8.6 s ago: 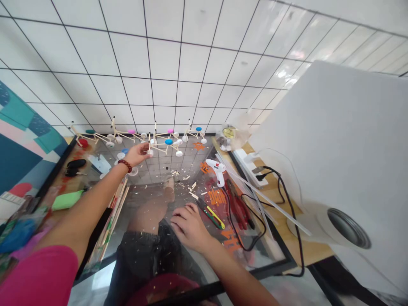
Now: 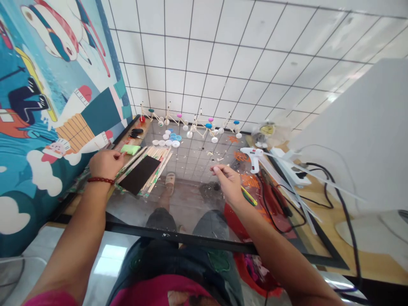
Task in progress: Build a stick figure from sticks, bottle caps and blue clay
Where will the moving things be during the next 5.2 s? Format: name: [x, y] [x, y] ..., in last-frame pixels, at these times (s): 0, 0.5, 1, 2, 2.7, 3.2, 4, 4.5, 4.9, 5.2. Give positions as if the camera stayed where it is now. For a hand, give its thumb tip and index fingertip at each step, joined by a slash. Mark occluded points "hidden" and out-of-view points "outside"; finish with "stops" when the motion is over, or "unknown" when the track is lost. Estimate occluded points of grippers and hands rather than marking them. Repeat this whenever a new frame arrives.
wooden chopstick: hidden [133, 157] [121, 148] [209, 178] [204, 174] [209, 179] [224, 166] [225, 168] [206, 188] [207, 178]
wooden chopstick: hidden [134, 157] [122, 149] [208, 177] [203, 173] [207, 178] [223, 165] [225, 167] [205, 186] [206, 177]
clear chopstick wrapper with green print: hidden [133, 157] [122, 148] [208, 180] [202, 176] [207, 182] [211, 176] [188, 175] [99, 148] [103, 157]
left hand: [121, 156]/[119, 158] [130, 160]/[127, 163] [118, 148]/[119, 153] [214, 182]/[209, 188] [209, 177]/[202, 184] [215, 185]/[207, 191] [214, 182]/[208, 189] [179, 174]/[172, 184] [114, 141]/[106, 149] [212, 178]/[209, 163]
right hand: [213, 166]/[210, 170] [212, 167]/[209, 171] [206, 170]/[204, 175] [217, 161]/[206, 167] [201, 172]/[198, 179] [216, 164]/[208, 171] [264, 146]/[255, 158] [250, 150]/[242, 164] [218, 161]/[213, 173] [208, 169]/[206, 181]

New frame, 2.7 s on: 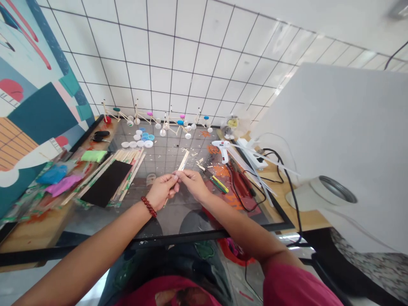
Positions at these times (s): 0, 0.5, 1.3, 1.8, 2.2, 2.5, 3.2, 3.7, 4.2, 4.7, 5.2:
wooden chopstick: [178, 173] [183, 177] [196, 162] [198, 163] [182, 186] [182, 176] [181, 180] [179, 184] [178, 184] [181, 185] [183, 192]
wooden chopstick: [177, 172] [182, 176] [196, 161] [197, 163] [181, 184] [181, 175] [180, 179] [177, 184] [177, 185] [179, 186] [181, 192]
clear chopstick wrapper with green print: [177, 175] [181, 180] [185, 174] [160, 177] [45, 161] [53, 171] stops
left hand: [183, 175]/[178, 183] [189, 182]/[184, 189] [188, 179]/[184, 186] [150, 177]/[145, 189] [68, 150]/[58, 160] [186, 175]/[182, 161] [190, 173]/[184, 184] [190, 177]/[181, 180] [187, 176]/[184, 178] [189, 179]/[183, 179] [194, 183]/[187, 184]
right hand: [175, 171]/[173, 178] [188, 161]/[183, 169] [229, 139]/[223, 151] [217, 144]/[212, 158] [190, 158]/[188, 170] [181, 167]/[182, 179] [184, 164]/[182, 172] [183, 165]/[181, 174] [185, 163]/[185, 174] [179, 169]/[185, 175] [189, 160]/[183, 170]

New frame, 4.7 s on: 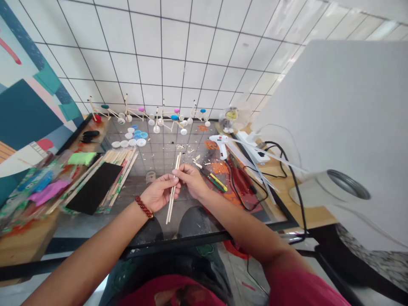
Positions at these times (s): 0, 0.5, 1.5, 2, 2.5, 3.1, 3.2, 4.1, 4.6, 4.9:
wooden chopstick: [174, 187] [176, 195] [171, 187] [174, 176] [160, 173] [161, 170] [162, 172] [152, 176] [151, 174] [151, 173]
wooden chopstick: [172, 188] [175, 195] [157, 191] [154, 201] stops
red-handled pliers: [239, 177] [239, 177] [239, 177] [239, 177] [239, 177] hidden hidden [177, 169] stops
left hand: [183, 180]/[176, 180] [188, 184]/[181, 185] [173, 168]/[169, 168] [183, 179]/[182, 177] [168, 165]/[166, 165] [170, 166]/[169, 165] [171, 167]/[171, 166] [161, 164]/[159, 164] [162, 159]/[159, 162] [162, 157]/[157, 163]
right hand: [170, 171]/[179, 176] [182, 160]/[176, 171] [178, 163]/[179, 168] [176, 162]/[181, 168] [239, 175]/[240, 179] unknown

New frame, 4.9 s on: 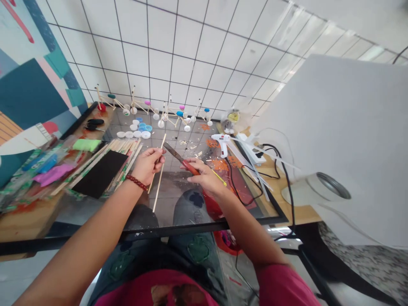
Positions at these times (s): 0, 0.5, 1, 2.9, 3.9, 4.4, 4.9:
wooden chopstick: [157, 162] [159, 162] [162, 160] hidden [166, 162] [165, 159] [167, 158]

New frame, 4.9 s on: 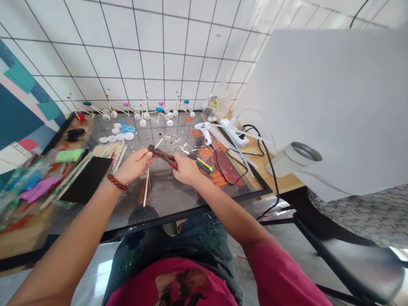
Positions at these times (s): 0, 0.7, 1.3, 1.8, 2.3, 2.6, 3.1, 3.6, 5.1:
wooden chopstick: [150, 155] [146, 161] [151, 160] [156, 156] [154, 150] [158, 148] [157, 147] hidden [144, 158]
red-handled pliers: [168, 159] [165, 160] [168, 160] [170, 158] [168, 152] [172, 148] [172, 150] [164, 151] [171, 161]
left hand: [157, 152]/[154, 159] [153, 163]/[148, 172] [151, 164]/[157, 171] [163, 160]/[162, 165] [168, 148]/[161, 146] [173, 144]/[166, 143] [168, 142]/[164, 148] unknown
right hand: [173, 168]/[171, 161] [176, 169]/[168, 146] [176, 167]/[173, 136] [175, 168]/[172, 154] [171, 162]/[170, 153] [174, 158]/[176, 153] [176, 157]/[176, 153] [168, 158]/[168, 160] [220, 154]/[223, 158]

